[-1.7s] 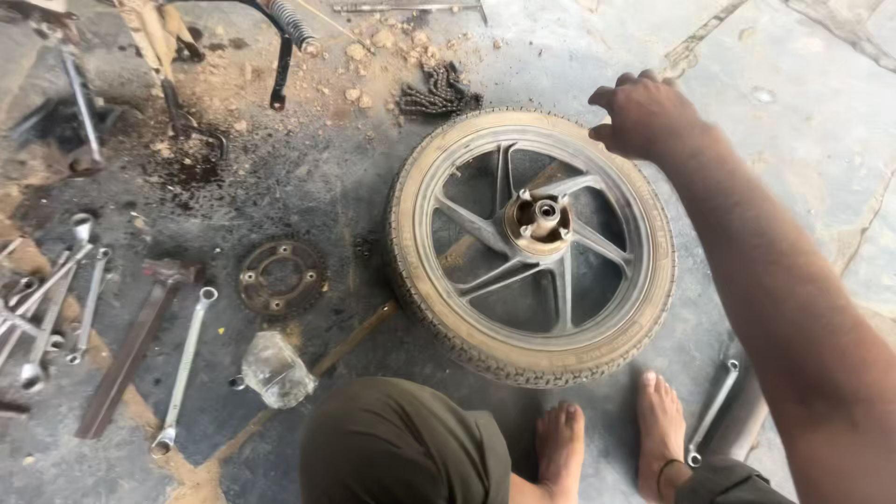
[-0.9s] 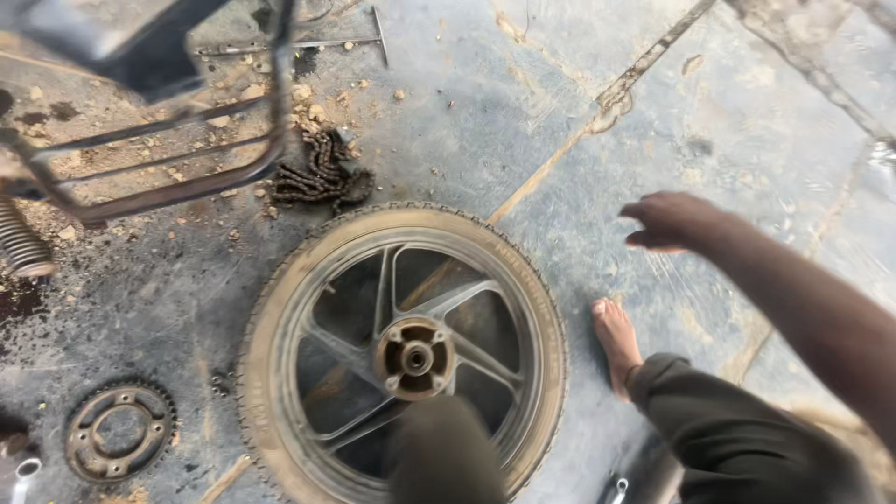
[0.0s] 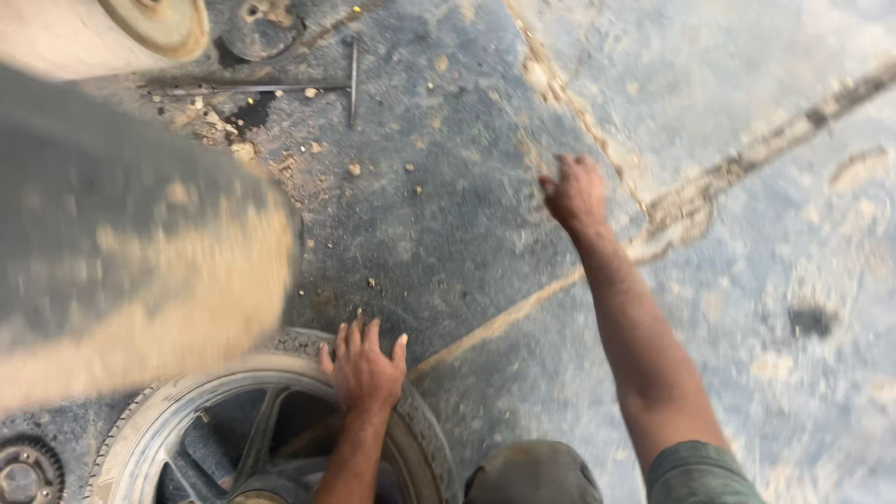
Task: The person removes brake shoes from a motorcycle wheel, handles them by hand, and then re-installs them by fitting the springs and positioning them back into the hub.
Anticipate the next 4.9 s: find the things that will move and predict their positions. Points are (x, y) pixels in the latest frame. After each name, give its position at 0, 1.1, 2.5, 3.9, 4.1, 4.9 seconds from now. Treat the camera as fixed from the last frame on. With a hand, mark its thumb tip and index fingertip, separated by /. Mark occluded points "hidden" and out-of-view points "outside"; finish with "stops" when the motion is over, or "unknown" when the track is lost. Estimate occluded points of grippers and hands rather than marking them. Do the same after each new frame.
round brake backing plate with lever arm: (262, 25) outside (353, 474) outside outside outside
curved silver brake shoe: hidden hidden (368, 425) outside outside outside
curved dark grey brake shoe: hidden hidden (345, 489) outside outside hidden
left hand: (401, 335)/(371, 319) outside outside/(362, 488) outside outside outside
right hand: (540, 184)/(557, 160) (608, 174)/(640, 167) (632, 112)/(658, 97) outside outside outside

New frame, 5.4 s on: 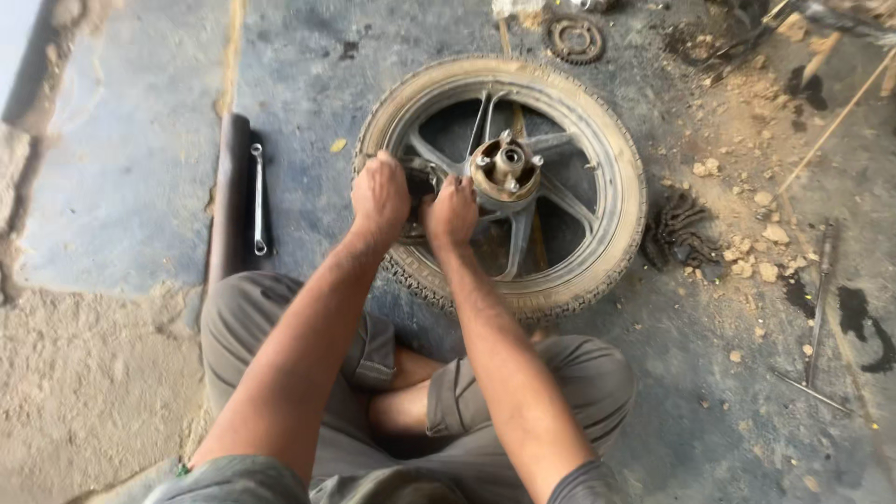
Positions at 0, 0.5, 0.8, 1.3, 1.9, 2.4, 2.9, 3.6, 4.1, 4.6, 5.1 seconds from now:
round brake backing plate with lever arm: (419, 196) (416, 199) (413, 200) (405, 219) (416, 193) (411, 200) (363, 194) (404, 201) (399, 193) (380, 191) (350, 197)
curved silver brake shoe: (434, 185) (438, 185) (440, 208) (438, 224) (435, 200) (441, 203) (380, 209) (421, 218) (424, 214) (428, 216) (426, 235)
curved dark grey brake shoe: hidden (401, 217) (400, 222) (392, 238) (411, 242) (423, 249) (423, 256) (424, 267) (426, 265) (427, 263) (403, 236)
left hand: (393, 173)/(388, 170) (421, 195)/(383, 171) (400, 197)/(377, 176) (398, 209)/(382, 199) (421, 207)/(389, 196) (428, 214)/(397, 196) (363, 229)/(333, 211) (417, 253)/(386, 249) (423, 237)/(380, 188) (415, 246)/(392, 204) (415, 227)/(384, 213)
right hand: (431, 199)/(450, 182) (445, 192)/(458, 181) (439, 195)/(448, 182) (433, 195)/(442, 199) (432, 217)/(448, 208) (440, 224)/(457, 216) (398, 240)/(422, 214) (443, 225)/(437, 202) (439, 227)/(437, 205) (425, 229)/(441, 200) (414, 246)/(432, 230)

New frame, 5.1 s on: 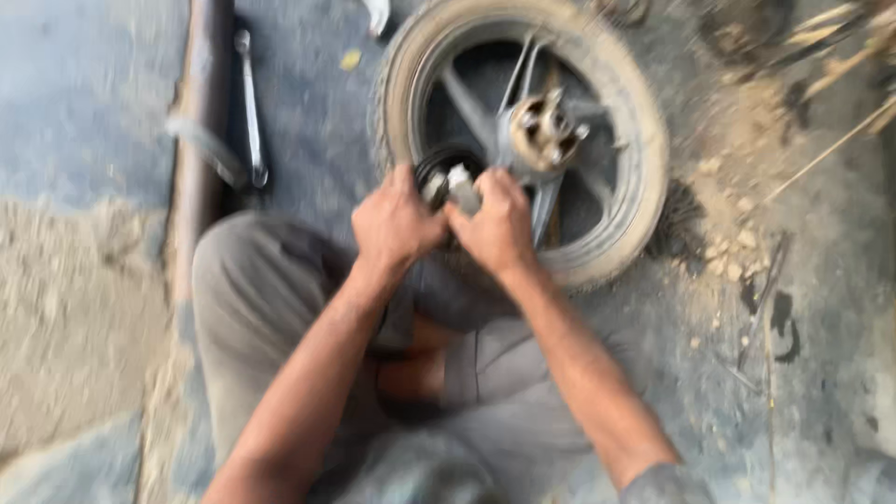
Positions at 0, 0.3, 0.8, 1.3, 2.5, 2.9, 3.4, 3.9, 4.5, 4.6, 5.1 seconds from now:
round brake backing plate with lever arm: (445, 182) (450, 171) (426, 183) (437, 195) (443, 108) stops
curved silver brake shoe: (463, 190) (468, 179) (449, 177) (514, 152) (617, 166) (611, 166) (673, 174) (474, 188) (478, 211) (483, 211) (487, 193)
curved dark grey brake shoe: (434, 188) (439, 175) (430, 178) (537, 128) (645, 164) (638, 166) (681, 199) (464, 180) (430, 211) (433, 209) (438, 198)
left hand: (450, 178)/(411, 154) (447, 200)/(416, 130) (413, 222)/(398, 139) (404, 207)/(384, 137) (430, 110)/(413, 113) (452, 173)/(433, 165) (474, 237)/(463, 223) (460, 180)/(491, 190) (418, 181)/(451, 186) (422, 180)/(451, 185) (434, 166)/(450, 176)
right hand: (446, 200)/(474, 188) (448, 194)/(481, 184) (434, 221)/(460, 140) (534, 148)/(518, 86) (653, 155)/(655, 122) (648, 152)/(651, 125) (721, 171)/(716, 156) (469, 219)/(492, 157) (476, 196)/(456, 173) (479, 194)/(460, 173) (488, 179)/(474, 158)

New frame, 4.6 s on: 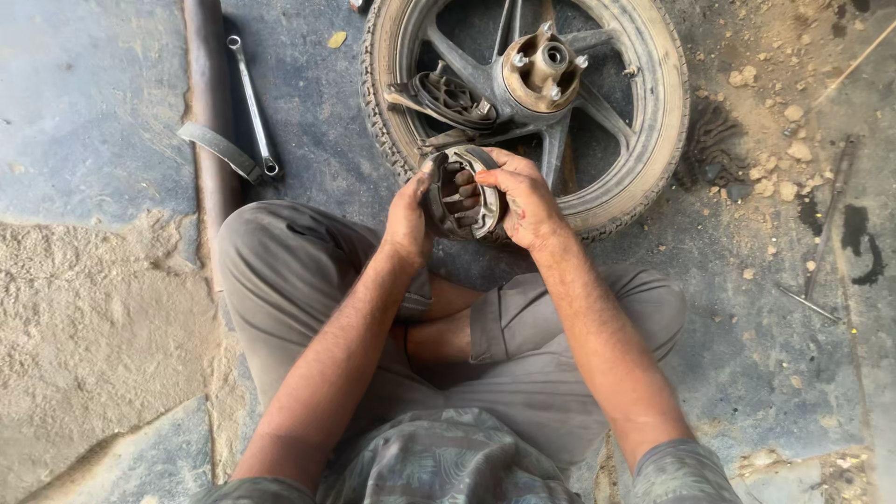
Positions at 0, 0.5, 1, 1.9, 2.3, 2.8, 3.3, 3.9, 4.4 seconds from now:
curved silver brake shoe: (487, 192) (489, 174) (493, 157) (503, 150) (499, 160) (495, 156) (495, 154) (495, 177) (486, 185)
curved dark grey brake shoe: (438, 196) (442, 185) (431, 162) (443, 149) (432, 181) (436, 184) (442, 193) (434, 169) (430, 199)
left hand: (424, 168)/(454, 170) (434, 153)/(452, 162) (427, 157)/(453, 156) (449, 154)/(450, 148) (422, 130)/(445, 133) (435, 138)/(449, 138) (456, 150)/(458, 144) (452, 153)/(451, 147) (441, 154)/(452, 153)
right hand: (481, 176)/(460, 157) (488, 161)/(473, 141) (488, 192)/(490, 146) (510, 182)/(509, 141) (512, 158)/(498, 126) (506, 154)/(496, 124) (498, 164)/(503, 118) (488, 150)/(486, 122) (486, 152)/(471, 137)

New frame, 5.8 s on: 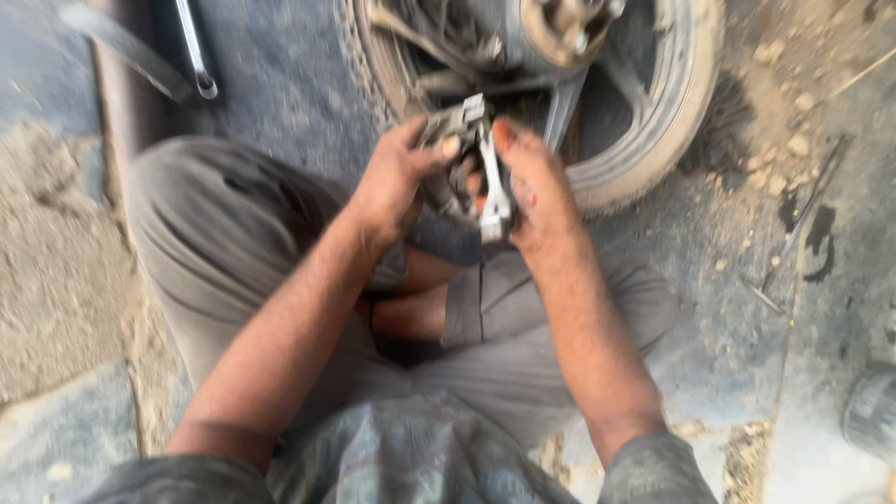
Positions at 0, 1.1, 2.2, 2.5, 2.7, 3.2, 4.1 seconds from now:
curved silver brake shoe: (490, 171) (478, 179) (504, 152) (491, 151) (484, 167) (484, 158) (524, 168)
curved dark grey brake shoe: (438, 165) (435, 148) (370, 117) (385, 110) (380, 116) (441, 178) (403, 107)
left hand: (455, 142)/(462, 124) (452, 161)/(447, 141) (369, 60)/(370, 64) (380, 50)/(391, 59) (378, 67)/(395, 75) (455, 127)/(467, 133) (434, 59)/(410, 67)
right hand: (504, 126)/(483, 132) (490, 134)/(472, 140) (494, 116)/(485, 105) (477, 129)/(484, 105) (474, 158)/(466, 136) (478, 147)/(485, 126) (535, 121)/(558, 117)

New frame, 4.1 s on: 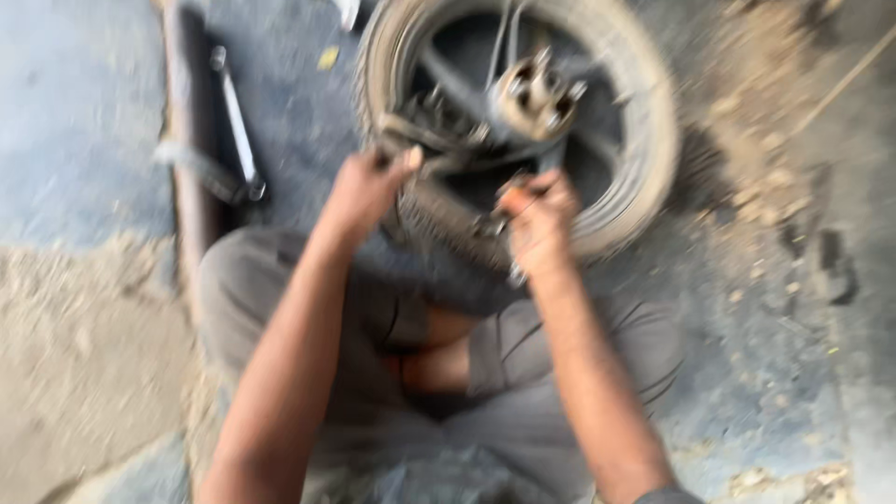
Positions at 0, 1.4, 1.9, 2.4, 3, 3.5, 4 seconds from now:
curved silver brake shoe: (510, 231) (493, 201) hidden hidden hidden hidden hidden
curved dark grey brake shoe: (399, 196) (478, 256) (35, 256) hidden hidden hidden hidden
left hand: (417, 157)/(402, 163) (469, 154)/(498, 164) (73, 226)/(80, 224) (301, 251)/(280, 230) (336, 272)/(334, 254) (334, 318)/(330, 311) (215, 90)/(206, 67)
right hand: (511, 191)/(531, 185) (487, 238)/(489, 235) (622, 326)/(627, 318) (632, 367)/(638, 358) (670, 280)/(677, 265) (590, 254)/(592, 237) (643, 165)/(639, 159)

